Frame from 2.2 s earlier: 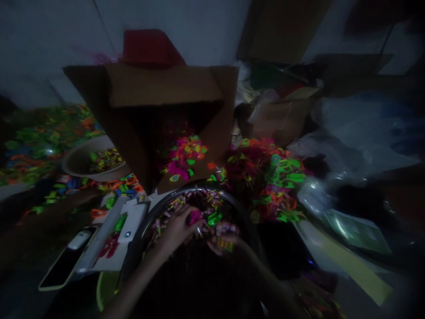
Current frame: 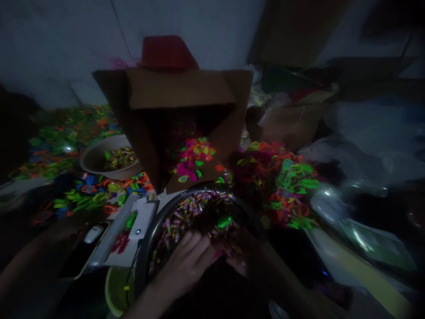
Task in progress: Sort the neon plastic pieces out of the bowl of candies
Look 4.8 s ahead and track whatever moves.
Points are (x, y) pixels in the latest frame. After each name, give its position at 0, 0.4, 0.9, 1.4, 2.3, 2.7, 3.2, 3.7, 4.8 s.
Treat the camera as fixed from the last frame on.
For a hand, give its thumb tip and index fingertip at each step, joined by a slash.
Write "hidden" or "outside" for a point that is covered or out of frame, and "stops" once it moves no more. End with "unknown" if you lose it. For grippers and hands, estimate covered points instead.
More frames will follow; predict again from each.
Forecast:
magenta plastic piece: (216, 254) (216, 252) (215, 252) (217, 258) (225, 262) hidden hidden hidden hidden
handful of wrapped candies: (233, 250) (233, 252) (233, 262) (234, 270) (233, 270) hidden hidden hidden (241, 250)
left hand: (211, 254)/(215, 252) (213, 251)/(213, 253) (209, 250)/(218, 237) (205, 258)/(218, 247) (217, 264)/(223, 258) (226, 274)/(230, 273) (223, 223)/(227, 214) (227, 223)/(233, 219) (218, 248)/(230, 248)
right hand: (233, 256)/(226, 233) (233, 259)/(224, 236) (239, 267)/(220, 244) (236, 273)/(216, 253) (231, 265)/(227, 258) (242, 263)/(238, 250) (303, 176)/(298, 175) (249, 220)/(244, 213) (243, 256)/(235, 253)

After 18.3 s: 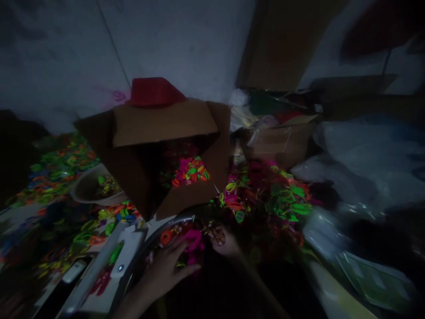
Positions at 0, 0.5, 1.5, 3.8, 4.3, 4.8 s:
handful of wrapped candies: (216, 235) (203, 265) (179, 297) hidden hidden hidden
handful of neon plastic pieces: (187, 245) (183, 254) stops
magenta plastic piece: hidden (172, 260) (155, 273) hidden hidden hidden
left hand: (195, 266)/(193, 242) (175, 266)/(174, 250) (169, 280)/(168, 269) unknown
right hand: (210, 238)/(211, 234) (195, 279)/(194, 256) (190, 299)/(177, 277) unknown

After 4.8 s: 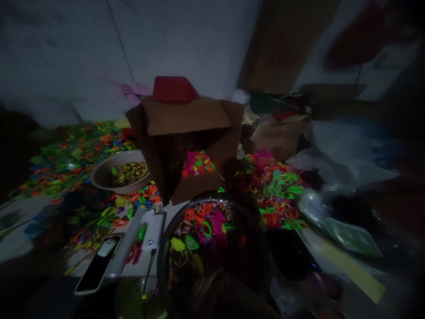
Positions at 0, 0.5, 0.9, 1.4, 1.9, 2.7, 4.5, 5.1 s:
handful of wrapped candies: hidden hidden hidden (230, 264) (232, 267) (233, 272) hidden hidden
neon yellow plastic piece: (197, 264) (197, 264) (199, 259) (201, 254) (210, 261) (220, 262) hidden hidden

